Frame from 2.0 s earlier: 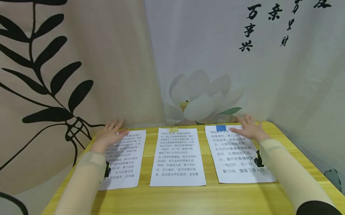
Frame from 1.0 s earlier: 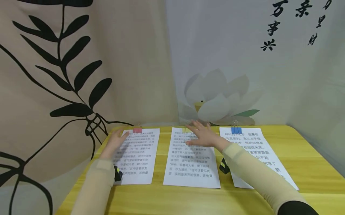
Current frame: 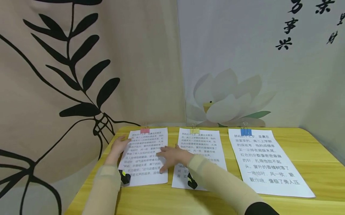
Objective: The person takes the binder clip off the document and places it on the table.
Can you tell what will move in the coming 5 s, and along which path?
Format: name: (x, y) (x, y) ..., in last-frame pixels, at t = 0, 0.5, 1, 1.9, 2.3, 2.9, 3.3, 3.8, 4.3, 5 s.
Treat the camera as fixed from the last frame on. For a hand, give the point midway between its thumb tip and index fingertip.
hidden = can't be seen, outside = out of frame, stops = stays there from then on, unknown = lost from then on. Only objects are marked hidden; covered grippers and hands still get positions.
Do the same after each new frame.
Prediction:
right hand: (154, 162) (152, 167) (154, 136) (151, 125) (151, 122) (144, 130) (147, 130) stops

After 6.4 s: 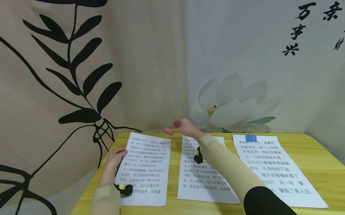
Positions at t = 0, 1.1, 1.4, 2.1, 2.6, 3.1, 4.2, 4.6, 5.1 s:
pink binder clip: (168, 131) (172, 159) stops
white document with small print: (144, 168) (139, 166) (139, 166) (140, 165) (139, 165) (137, 167) stops
left hand: (124, 150) (120, 149) (120, 149) (120, 148) (120, 148) (118, 144) (185, 127) (185, 135) (183, 135)
right hand: (169, 128) (168, 153) (168, 153) (167, 152) (170, 148) (190, 141) (202, 131) (199, 134) (197, 137)

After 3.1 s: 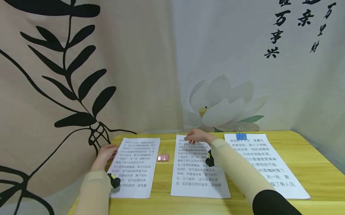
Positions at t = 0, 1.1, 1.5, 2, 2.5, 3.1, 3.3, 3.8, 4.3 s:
left hand: (114, 146) (177, 128) (178, 136) (176, 135) (176, 137) (177, 141) stops
right hand: (183, 141) (194, 131) (191, 134) (189, 137) (190, 135) (189, 133) (190, 134) (188, 134) (188, 136)

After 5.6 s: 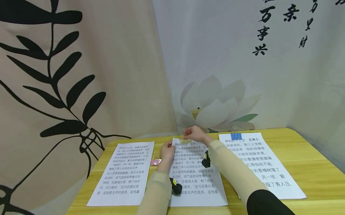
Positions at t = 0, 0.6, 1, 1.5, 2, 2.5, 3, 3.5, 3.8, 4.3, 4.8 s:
yellow binder clip: (185, 141) (187, 133) (198, 132) (211, 136) (215, 142) (218, 151) (217, 156) stops
white document with small print: (196, 171) (196, 172) (195, 172) (195, 173) (193, 172) (188, 172) (188, 172) (188, 172) stops
left hand: (171, 145) (171, 145) (171, 145) (173, 140) (179, 146) (175, 147) (176, 147) (176, 147) (181, 137) (216, 131) (232, 139)
right hand: (180, 135) (183, 128) (194, 126) (205, 130) (209, 134) (211, 144) (211, 149) (210, 150) (215, 143) (230, 128) (236, 132)

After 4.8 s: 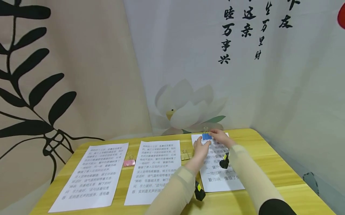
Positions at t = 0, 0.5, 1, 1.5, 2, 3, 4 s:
blue binder clip: (207, 136) (208, 135) (212, 136) (213, 137) (213, 137) (211, 138) (215, 139)
white document with large print: (219, 161) (221, 162) (227, 164) (231, 164) (230, 165) (229, 166) (229, 170)
left hand: (202, 138) (201, 140) (198, 139) (200, 141) (202, 146) stops
right hand: (207, 132) (209, 136) (215, 138) (215, 138) (215, 136) (207, 130) (211, 134)

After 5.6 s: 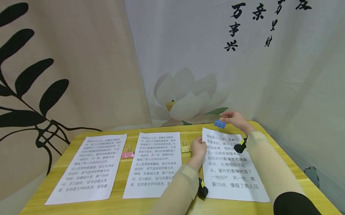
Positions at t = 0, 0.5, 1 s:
blue binder clip: (220, 124) (234, 130) (251, 141)
left hand: (200, 140) (200, 138) (216, 150)
right hand: (218, 117) (233, 122) (246, 131)

